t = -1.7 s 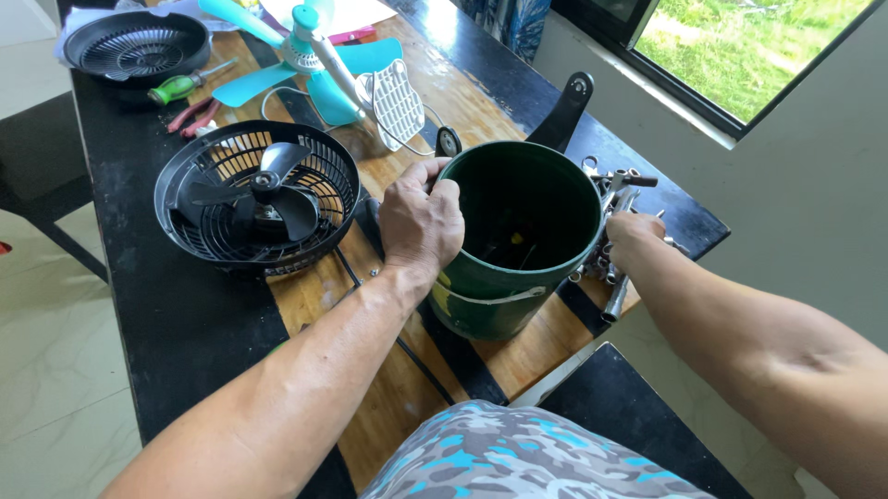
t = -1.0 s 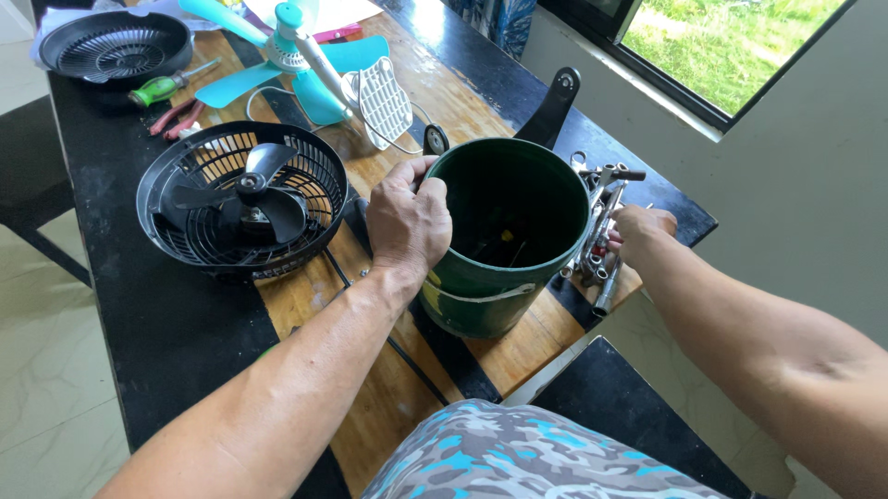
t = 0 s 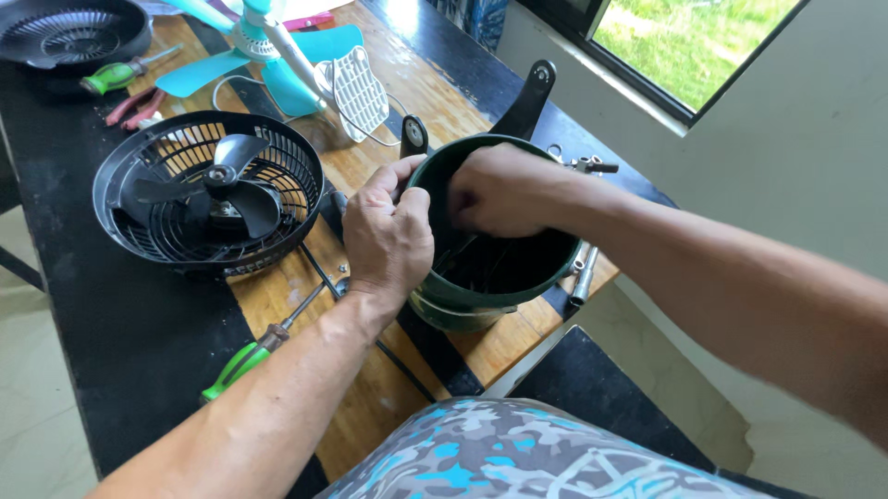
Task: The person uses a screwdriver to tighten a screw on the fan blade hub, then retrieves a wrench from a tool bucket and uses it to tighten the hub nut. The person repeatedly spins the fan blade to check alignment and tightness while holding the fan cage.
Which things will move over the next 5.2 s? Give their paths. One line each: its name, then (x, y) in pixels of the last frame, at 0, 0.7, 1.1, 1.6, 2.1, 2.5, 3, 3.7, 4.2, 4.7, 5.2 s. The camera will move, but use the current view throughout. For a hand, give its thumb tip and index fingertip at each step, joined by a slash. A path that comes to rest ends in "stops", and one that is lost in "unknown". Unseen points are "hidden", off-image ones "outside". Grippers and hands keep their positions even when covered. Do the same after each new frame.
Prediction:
small silver wrench: hidden hidden hidden hidden hidden hidden (514, 163) (488, 196) (334, 252) (54, 322) (35, 336)
left hand: (415, 185)/(427, 161) (406, 188)/(417, 164) (411, 187)/(422, 165) (415, 189)/(421, 166) (414, 188)/(421, 170) (411, 183)/(418, 168) (417, 181)/(423, 167) (478, 191)/(468, 184) (326, 251)/(335, 232) (49, 322)/(58, 291) (26, 340)/(36, 303)
right hand: (467, 217)/(467, 214) (427, 238)/(416, 230) (433, 200)/(414, 196) (427, 233)/(417, 232) (433, 236)/(422, 234) (480, 236)/(476, 224) (545, 184)/(541, 187) (535, 213)/(522, 203) (389, 291)/(370, 277) (114, 367)/(116, 351) (79, 384)/(92, 375)

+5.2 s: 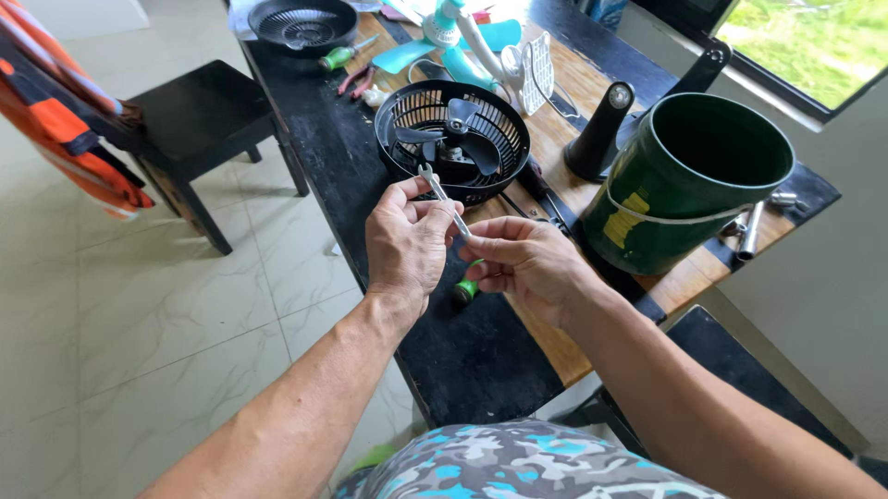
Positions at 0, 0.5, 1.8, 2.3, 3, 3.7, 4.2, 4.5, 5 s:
small silver wrench: (445, 202) (364, 137) (411, 97) (449, 84) (476, 122) (473, 126) (472, 153) stops
left hand: (451, 202)/(438, 182) (364, 159)/(369, 149) (409, 93)/(424, 88) (452, 85)/(453, 91) (471, 140)/(474, 140) (470, 147)/(468, 146) (480, 149)/(475, 149) (480, 150)/(475, 148) (487, 155)/(480, 154)
right hand: (476, 237)/(470, 237) (364, 183)/(372, 187) (418, 116)/(419, 124) (451, 113)/(456, 121) (465, 136)/(473, 146) (456, 136)/(454, 150) (461, 133)/(454, 147) stops

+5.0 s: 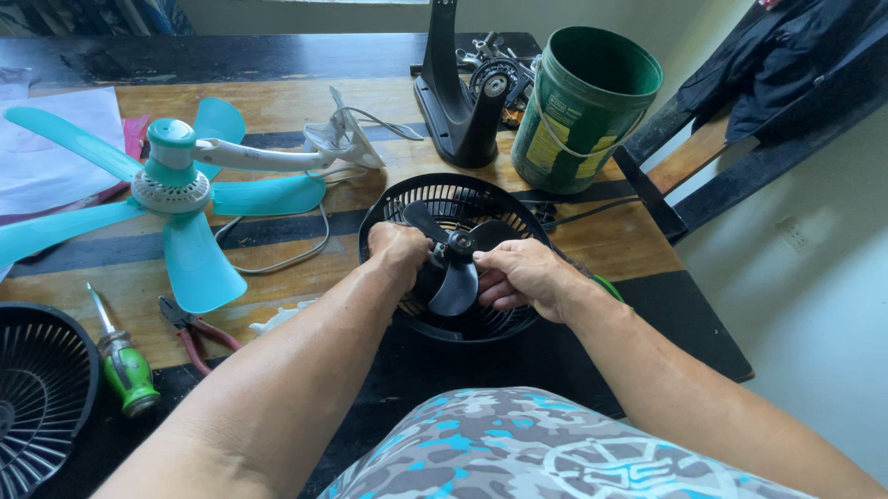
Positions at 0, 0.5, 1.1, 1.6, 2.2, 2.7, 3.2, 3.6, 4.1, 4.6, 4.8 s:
small silver wrench: (426, 252) hidden hidden (401, 204) (357, 179) (360, 205) (364, 232) (385, 222) (415, 207) (451, 214) (449, 215)
black fan cage with blade and motor: (455, 256) (456, 256) (461, 258) (463, 260) (459, 261) (453, 262) (447, 256) (457, 250) (538, 247) (549, 246) (545, 245)
left hand: (429, 240)/(427, 246) (419, 233)/(424, 240) (422, 213)/(428, 222) (408, 202)/(414, 211) (366, 186)/(374, 191) (368, 224)/(374, 253) (387, 233)/(370, 240) (435, 238)/(395, 208) (440, 232)/(435, 201) (483, 251)/(477, 209) (485, 254)/(476, 209)
right hand: (478, 254)/(474, 272) (485, 252)/(482, 261) (488, 254)/(486, 261) (512, 240)/(509, 234) (477, 292)/(485, 287) (482, 369)/(481, 328) (464, 307)/(473, 308) (461, 243)/(457, 253) (516, 217)/(507, 200) (521, 253)/(511, 242) (519, 249)/(507, 242)

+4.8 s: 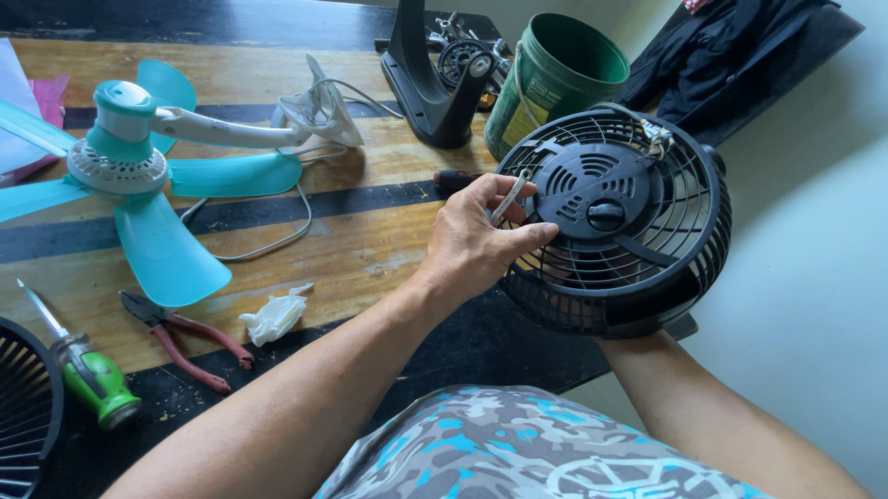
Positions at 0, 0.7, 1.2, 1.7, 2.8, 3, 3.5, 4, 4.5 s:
small silver wrench: (509, 197) (476, 200) (398, 240) (384, 265) (381, 268) (383, 267) (387, 267) hidden hidden
black fan cage with blade and motor: (609, 222) (601, 207) (498, 227) (482, 237) (472, 243) stops
left hand: (556, 232)/(530, 191) (504, 200)/(495, 202) (403, 178)/(421, 220) (393, 201)/(415, 243) (384, 209)/(399, 259) (386, 209)/(400, 259) (388, 210)/(402, 265) stops
right hand: (582, 227)/(559, 222) (573, 196)/(553, 205) (480, 238)/(501, 241) (458, 251)/(497, 264) (462, 254)/(484, 256) (473, 251)/(492, 255) (508, 252)/(508, 260) (513, 258)/(509, 267) (520, 259)/(513, 263)

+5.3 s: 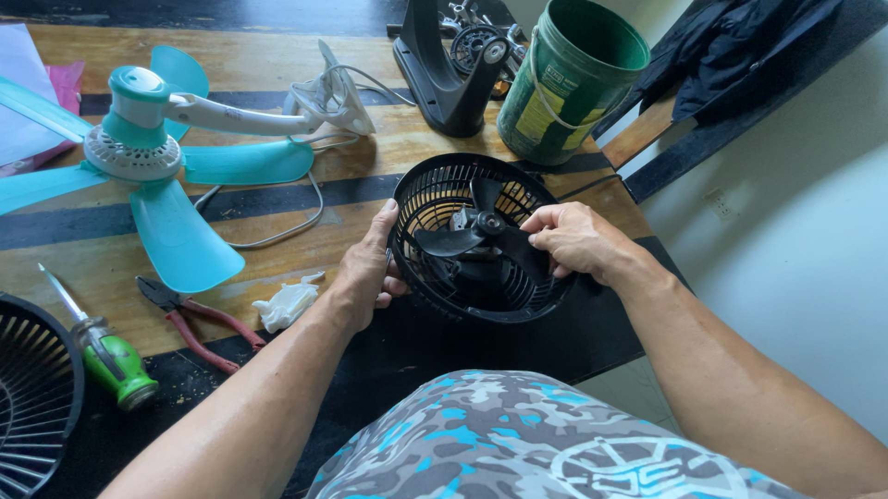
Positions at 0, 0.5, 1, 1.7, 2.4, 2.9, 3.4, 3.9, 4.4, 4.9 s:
small silver wrench: hidden hidden hidden (386, 256) (385, 254) (392, 240) (391, 236) hidden hidden hidden
black fan cage with blade and motor: (483, 238) (485, 236) (488, 240) (480, 240) (480, 238) (495, 233) (496, 219) stops
left hand: (390, 202)/(408, 258) (398, 206)/(415, 257) (430, 237)/(419, 246) (415, 270)/(415, 247) (410, 278)/(413, 243) (416, 275)/(416, 225) (412, 279)/(412, 209) (415, 291)/(409, 221) (417, 295)/(416, 230) (421, 298)/(418, 230)
right hand: (534, 237)/(523, 237) (532, 223)/(522, 219) (532, 225)/(509, 221) (480, 253)/(465, 229) (503, 230)/(518, 169) (508, 191)/(528, 187) (509, 194)/(521, 174) (504, 198)/(519, 176) (499, 198)/(511, 170) (495, 194)/(508, 167)

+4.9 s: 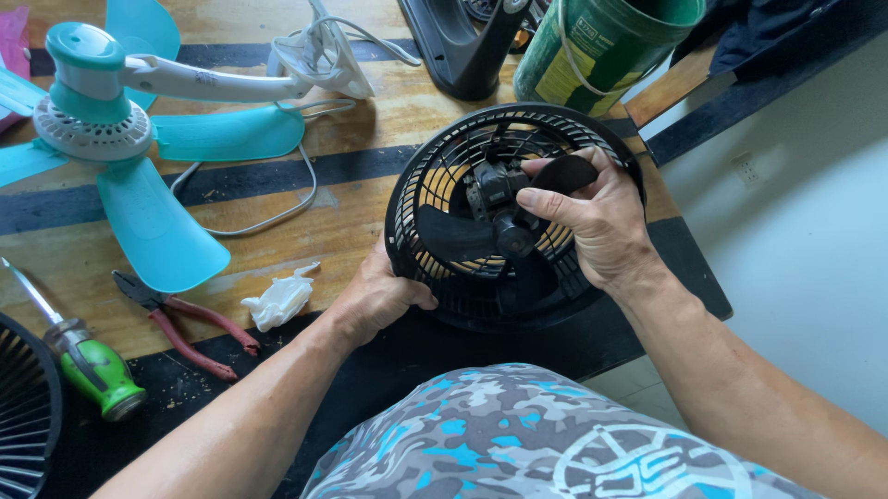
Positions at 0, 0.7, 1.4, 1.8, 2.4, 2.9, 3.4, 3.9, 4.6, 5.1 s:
left hand: (432, 303)/(429, 225) (432, 299)/(431, 230) (433, 295)/(431, 225) (433, 292)/(430, 233) (438, 270)/(429, 259) (440, 223)/(441, 258) (424, 191)/(426, 255) stops
right hand: (527, 198)/(541, 165) (521, 189)/(530, 155) (516, 201)/(534, 157) (506, 211)/(522, 175) (498, 230)/(517, 196) (502, 229)/(516, 216) (533, 228)/(532, 231) (538, 225)/(530, 227) (563, 226)/(552, 225) (533, 234)/(545, 219)

